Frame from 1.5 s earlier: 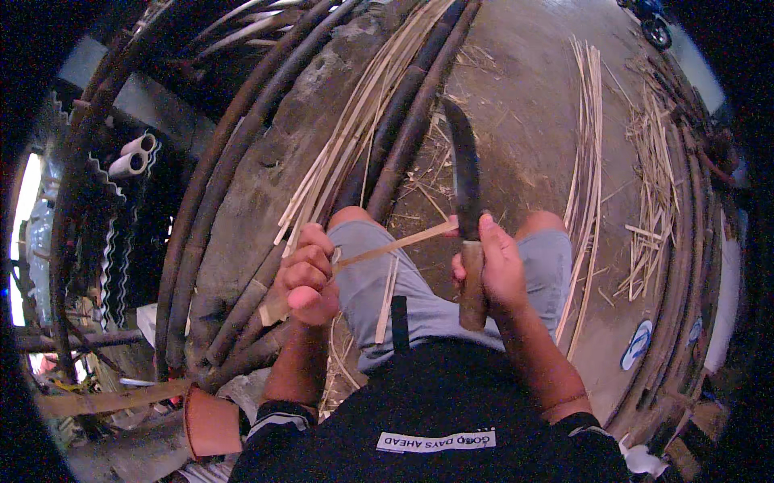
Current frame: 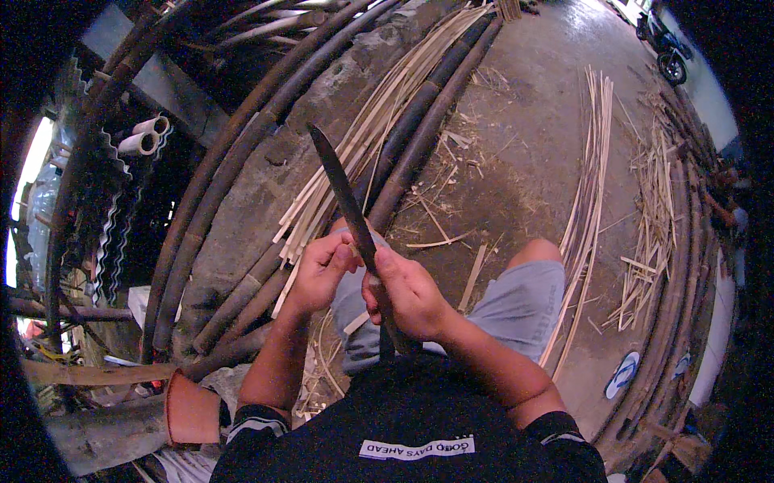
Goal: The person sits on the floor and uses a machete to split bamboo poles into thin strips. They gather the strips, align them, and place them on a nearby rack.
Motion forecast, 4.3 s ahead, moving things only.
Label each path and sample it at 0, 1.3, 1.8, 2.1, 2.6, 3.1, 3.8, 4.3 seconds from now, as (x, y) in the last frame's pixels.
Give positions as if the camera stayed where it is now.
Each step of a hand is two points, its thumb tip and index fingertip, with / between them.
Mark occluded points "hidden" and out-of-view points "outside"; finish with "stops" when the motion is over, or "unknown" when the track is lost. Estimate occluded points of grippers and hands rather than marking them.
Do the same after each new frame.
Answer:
machete with wooden handle: (360, 232) (366, 232) (361, 235) (354, 231) (358, 244) (407, 237) (418, 218) (429, 234)
long thin bamboo strip: (353, 250) (360, 247) (364, 253) (365, 262) (361, 265) (370, 255) (347, 262) (370, 270)
left hand: (345, 247)/(361, 256) (352, 246)/(370, 252) (363, 251)/(374, 258) (366, 265)/(366, 265) (371, 268)/(354, 228) (356, 287)/(335, 281) (266, 298)/(286, 288) (302, 310)/(314, 299)
right hand: (379, 254)/(353, 258) (393, 254)/(358, 258) (389, 264)/(365, 248) (381, 271)/(369, 260) (392, 262)/(374, 282) (417, 231)/(394, 247) (437, 219)/(399, 242) (446, 237)/(421, 255)

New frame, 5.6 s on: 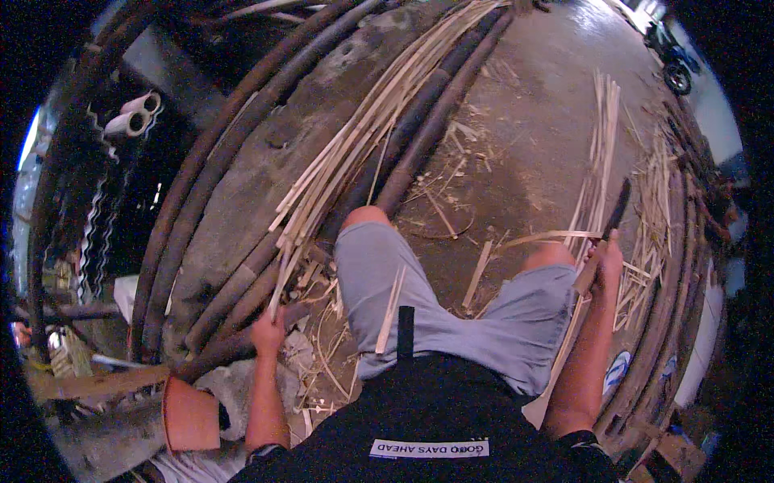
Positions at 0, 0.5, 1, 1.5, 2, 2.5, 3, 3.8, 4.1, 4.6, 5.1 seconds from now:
machete with wooden handle: (607, 235) (548, 171) (519, 211) (486, 251) (486, 251) (486, 251) hidden hidden hidden hidden hidden
long thin bamboo strip: (538, 237) (527, 192) (483, 164) (470, 170) (479, 178) (528, 209) (528, 201) (491, 159) stops
bundle of pale bamboo strips: (596, 205) (596, 205) (596, 205) (581, 238) (579, 234) (578, 224) (585, 210) (612, 220) (609, 224) (570, 200) (563, 197)
left hand: (280, 310)/(272, 314) (441, 222)/(438, 208) (393, 189)/(399, 187) (375, 192)/(377, 193) (378, 214)/(380, 214) (418, 230)/(418, 232) (427, 228)/(427, 230) (467, 240)/(462, 228) (533, 240)/(536, 253) (546, 246)/(544, 258) (534, 238)/(534, 240)
right hand: (610, 231)/(591, 238) (551, 171)/(536, 177) (416, 240)/(436, 219) (574, 308)/(577, 311) (522, 331)/(548, 341) (507, 328)/(539, 329) (514, 327)/(530, 332) (573, 341)/(582, 338) (589, 289)/(582, 291) (520, 270)/(527, 274) (523, 264)/(514, 264)

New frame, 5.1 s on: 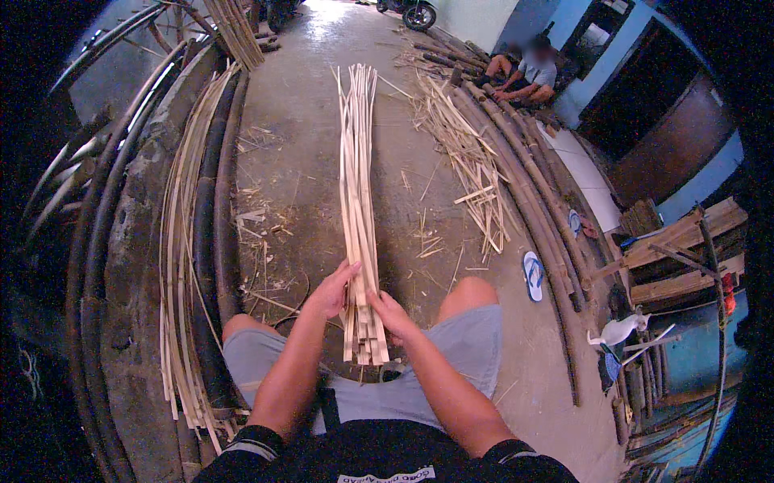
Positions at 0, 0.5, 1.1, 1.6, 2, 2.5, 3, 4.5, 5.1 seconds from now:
bundle of pale bamboo strips: (358, 205) (353, 203) (348, 201) (357, 212) (362, 220) (375, 223) (379, 221) (381, 196) (346, 201)
left hand: (355, 264)/(359, 263) (347, 273)/(344, 267) (335, 263)/(347, 268) (342, 259)/(370, 266) (346, 257)/(380, 256) (381, 259)/(405, 262) (387, 279)/(406, 272) (397, 283)/(409, 276) (335, 381)/(352, 363)
right hand: (363, 293)/(360, 295) (344, 296)/(351, 298) (355, 292)/(337, 309) (379, 299)/(394, 316) (469, 262)/(490, 250) (393, 335)/(409, 306) (405, 313)/(415, 292) (393, 306)/(409, 291) (332, 242)/(318, 246)

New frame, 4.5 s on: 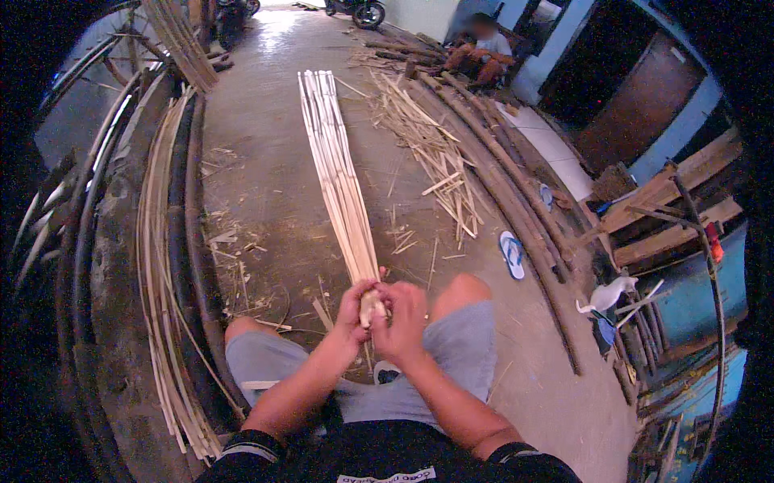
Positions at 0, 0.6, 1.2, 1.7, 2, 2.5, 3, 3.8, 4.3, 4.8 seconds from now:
bundle of pale bamboo strips: (343, 199) (311, 210) (305, 223) (312, 220) (311, 216) (311, 224) (309, 226) stops
left hand: (373, 283)/(385, 275) (327, 390)/(342, 370) (328, 377)/(340, 371) (345, 377)/(352, 378) (337, 377)/(350, 372) (325, 383)/(344, 361) (328, 380)/(348, 362) (303, 375)/(308, 365) (289, 365)/(319, 348) (289, 372)/(298, 356)
right hand: (371, 307)/(385, 289) (304, 252)/(291, 259) (301, 257)/(308, 259) (309, 260)/(322, 252) (304, 259)/(318, 244) (301, 249)/(306, 248) (309, 245)/(313, 245) (305, 245)/(310, 242) (302, 246)/(308, 243) (309, 237)/(313, 243)

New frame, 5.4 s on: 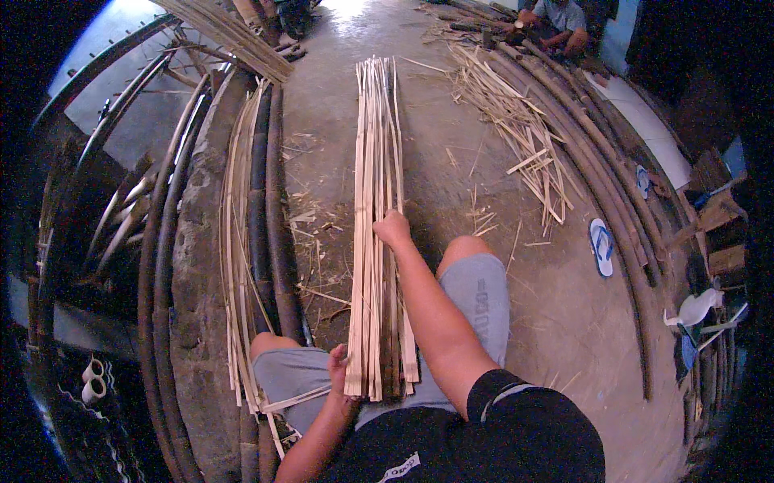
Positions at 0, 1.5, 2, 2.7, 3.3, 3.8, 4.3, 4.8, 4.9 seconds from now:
bundle of pale bamboo strips: (376, 215) (383, 205) (381, 200) (373, 207) (372, 204) (367, 205) (369, 201) (377, 200) (379, 198)
left hand: (338, 346)/(369, 338) (353, 353)/(359, 350) (371, 350)/(384, 351) (388, 353)/(412, 355) (381, 340)/(403, 342) (373, 334)/(392, 328) (382, 338)/(393, 337) (396, 320)/(413, 322) (395, 318)/(414, 312)
right hand: (378, 223)/(384, 223) (383, 220)/(388, 220) (382, 211)/(387, 212) (355, 233)/(389, 208) (363, 229)/(390, 210) (366, 209)/(352, 222) (364, 227)/(357, 234) (371, 228)/(374, 223) (377, 222)/(386, 212)

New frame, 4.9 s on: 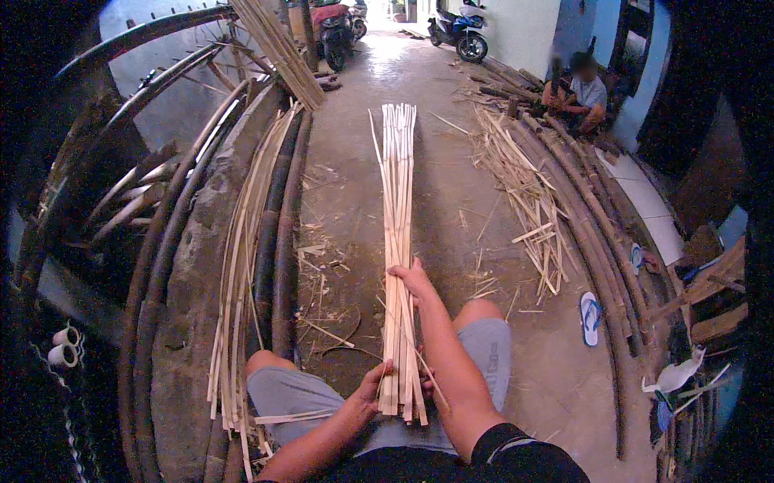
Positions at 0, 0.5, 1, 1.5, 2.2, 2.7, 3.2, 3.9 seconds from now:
bundle of pale bamboo strips: (399, 248) (403, 247) (402, 243) (408, 245) (424, 253) (419, 249) (387, 247) (356, 265)
left hand: (400, 362)/(415, 359) (417, 360)/(428, 363) (406, 346)/(430, 356) (428, 356)/(444, 344) (469, 374)/(483, 377) (454, 365)/(470, 364) (404, 352)/(420, 348) (306, 478)/(321, 477)
right hand: (390, 270)/(398, 262) (408, 284)/(414, 275) (410, 286)/(410, 275) (447, 304)/(450, 292) (458, 414)/(478, 402) (454, 394)/(470, 381) (451, 337)/(461, 324) (357, 278)/(339, 285)

